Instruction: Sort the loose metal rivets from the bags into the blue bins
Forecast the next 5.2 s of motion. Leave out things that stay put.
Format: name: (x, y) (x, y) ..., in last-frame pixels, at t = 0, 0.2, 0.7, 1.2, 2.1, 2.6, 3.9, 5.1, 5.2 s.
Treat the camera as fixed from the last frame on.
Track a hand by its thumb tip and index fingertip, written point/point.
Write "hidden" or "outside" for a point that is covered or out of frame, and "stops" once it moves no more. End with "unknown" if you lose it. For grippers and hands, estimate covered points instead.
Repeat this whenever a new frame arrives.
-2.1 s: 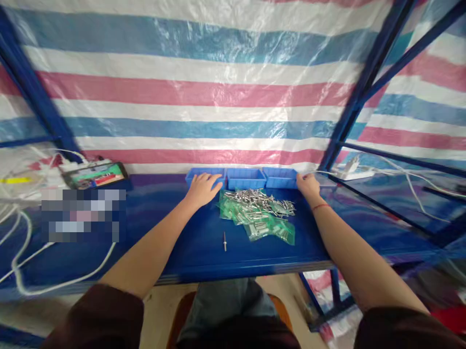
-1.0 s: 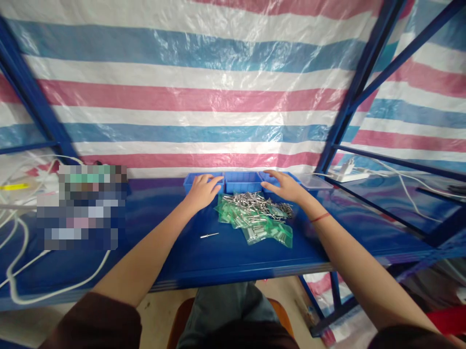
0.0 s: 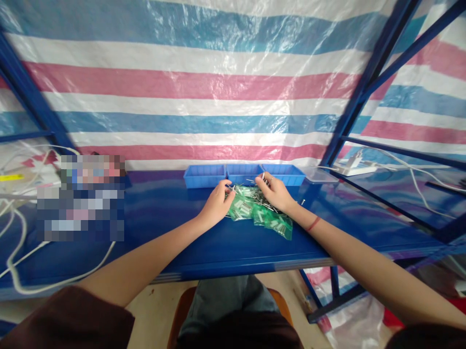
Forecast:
small green plastic bag: hidden hidden hidden hidden hidden hidden (242, 188) (234, 176) (233, 179)
small green plastic bag: (281, 225) (281, 225) (282, 227) (276, 226) (267, 221) stops
left hand: (233, 192)/(233, 183) (230, 191)/(229, 179) (248, 210)/(242, 189) (252, 199)/(250, 190) (235, 192)/(246, 189) (231, 187)/(239, 183) (242, 189)/(244, 186) (235, 178)/(236, 176) (235, 179)/(237, 176)
right hand: (257, 179)/(258, 185) (262, 179)/(260, 180) (278, 207)/(278, 188) (253, 196)/(254, 189) (246, 228)/(246, 201) (240, 196)/(242, 188) (246, 174)/(248, 180) (254, 176)/(247, 167) (254, 172)/(247, 169)

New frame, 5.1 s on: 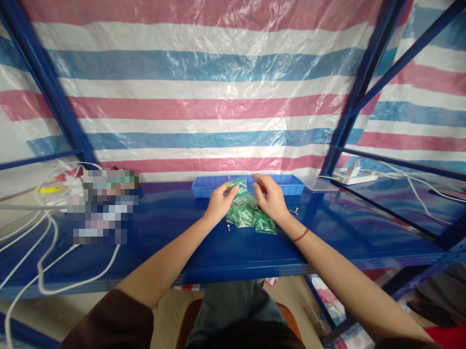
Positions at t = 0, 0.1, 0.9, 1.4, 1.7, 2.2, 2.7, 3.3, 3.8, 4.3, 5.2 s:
small green plastic bag: hidden hidden hidden (240, 194) (240, 189) (241, 190) (243, 190) (239, 182) hidden hidden hidden
small green plastic bag: hidden hidden hidden hidden hidden hidden hidden hidden (249, 201) (248, 190) (245, 190)
left hand: (238, 188)/(240, 186) (238, 188)/(240, 186) (209, 179)/(209, 177) (228, 184)/(230, 181) (243, 190)/(242, 191) (233, 178)/(244, 188) (242, 192)/(246, 188) (233, 185)/(235, 180) (217, 184)/(215, 183) (246, 198)/(244, 188) (232, 183)/(239, 183)
right hand: (255, 185)/(249, 177) (255, 182)/(249, 179) (240, 209)/(241, 199) (246, 194)/(244, 195) (247, 189)/(245, 187) (251, 192)/(247, 190) (250, 183)/(242, 189) (248, 188)/(252, 175) (250, 207)/(246, 195) (247, 196)/(249, 181) (249, 192)/(253, 189)

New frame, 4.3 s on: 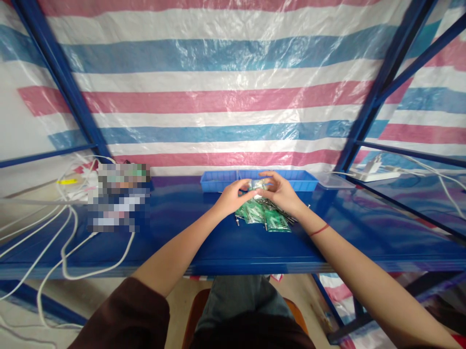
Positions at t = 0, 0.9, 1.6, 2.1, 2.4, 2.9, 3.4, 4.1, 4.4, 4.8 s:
small green plastic bag: hidden hidden hidden (255, 199) (253, 185) (252, 187) (255, 183) (216, 175) hidden hidden
left hand: (255, 193)/(254, 183) (242, 178)/(248, 177) (220, 176)/(219, 173) (229, 177)/(229, 175) (253, 190)/(252, 181) (252, 188)/(251, 183) (243, 174)/(251, 193) (215, 174)/(217, 169) (222, 175)/(223, 178) (239, 178)/(241, 181)
right hand: (257, 191)/(259, 176) (259, 187)/(263, 184) (256, 222)/(250, 207) (258, 206)/(253, 206) (258, 188)/(254, 185) (257, 183)/(252, 189) (262, 185)/(261, 183) (248, 214)/(248, 206) (251, 218)/(245, 207) (252, 207)/(251, 206)

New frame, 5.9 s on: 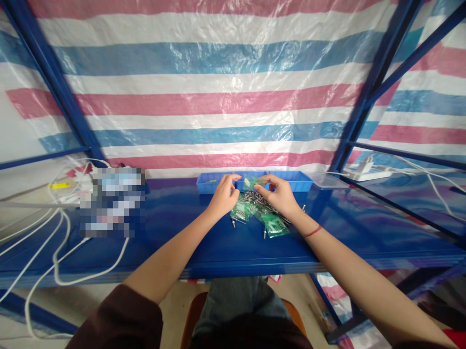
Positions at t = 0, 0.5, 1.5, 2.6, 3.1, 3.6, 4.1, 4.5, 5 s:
small green plastic bag: hidden hidden (246, 205) (246, 182) (213, 173) hidden hidden hidden hidden
small green plastic bag: hidden hidden hidden hidden hidden (238, 204) (251, 182) (241, 185) (248, 183)
left hand: (236, 189)/(243, 179) (242, 184)/(240, 174) (234, 180)/(235, 180) (236, 179)/(238, 174) (207, 170)/(207, 168) (224, 178)/(223, 176) (237, 176)/(238, 182) (240, 182)/(233, 170) (244, 181)/(245, 174)
right hand: (255, 186)/(256, 185) (257, 189)/(247, 186) (248, 202)/(247, 204) (258, 187)/(255, 185) (243, 211)/(235, 197) (241, 210)/(235, 210) (260, 179)/(257, 179) (250, 191)/(247, 183) (259, 187)/(254, 187)

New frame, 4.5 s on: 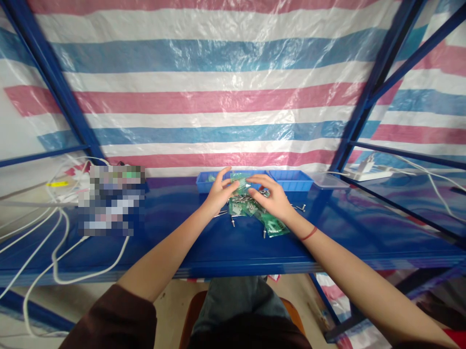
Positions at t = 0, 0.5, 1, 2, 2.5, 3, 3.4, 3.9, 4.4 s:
small green plastic bag: hidden hidden hidden hidden (245, 200) (248, 189) (249, 180) (225, 172) hidden
left hand: (240, 181)/(233, 169) (244, 180)/(245, 173) unknown
right hand: (250, 190)/(247, 182) (259, 186)/(254, 186) (250, 199)/(245, 199) (250, 209)/(251, 210) (251, 206)/(251, 208) (256, 180)/(256, 189) (256, 184)/(257, 178) (251, 196)/(244, 193) unknown

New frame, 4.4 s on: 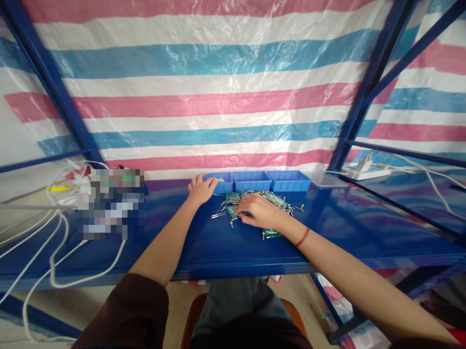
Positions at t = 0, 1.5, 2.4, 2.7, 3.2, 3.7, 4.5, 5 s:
small green plastic bag: hidden (241, 191) (214, 181) stops
small green plastic bag: (272, 232) (272, 232) (271, 223) (265, 218) (258, 212) stops
left hand: (216, 180)/(216, 179) (237, 178)/(243, 179) (207, 177)/(205, 175) (210, 177)/(205, 181) (218, 177)/(216, 177) (266, 342)/(278, 333) (255, 339)/(255, 341) (255, 328)/(258, 329)

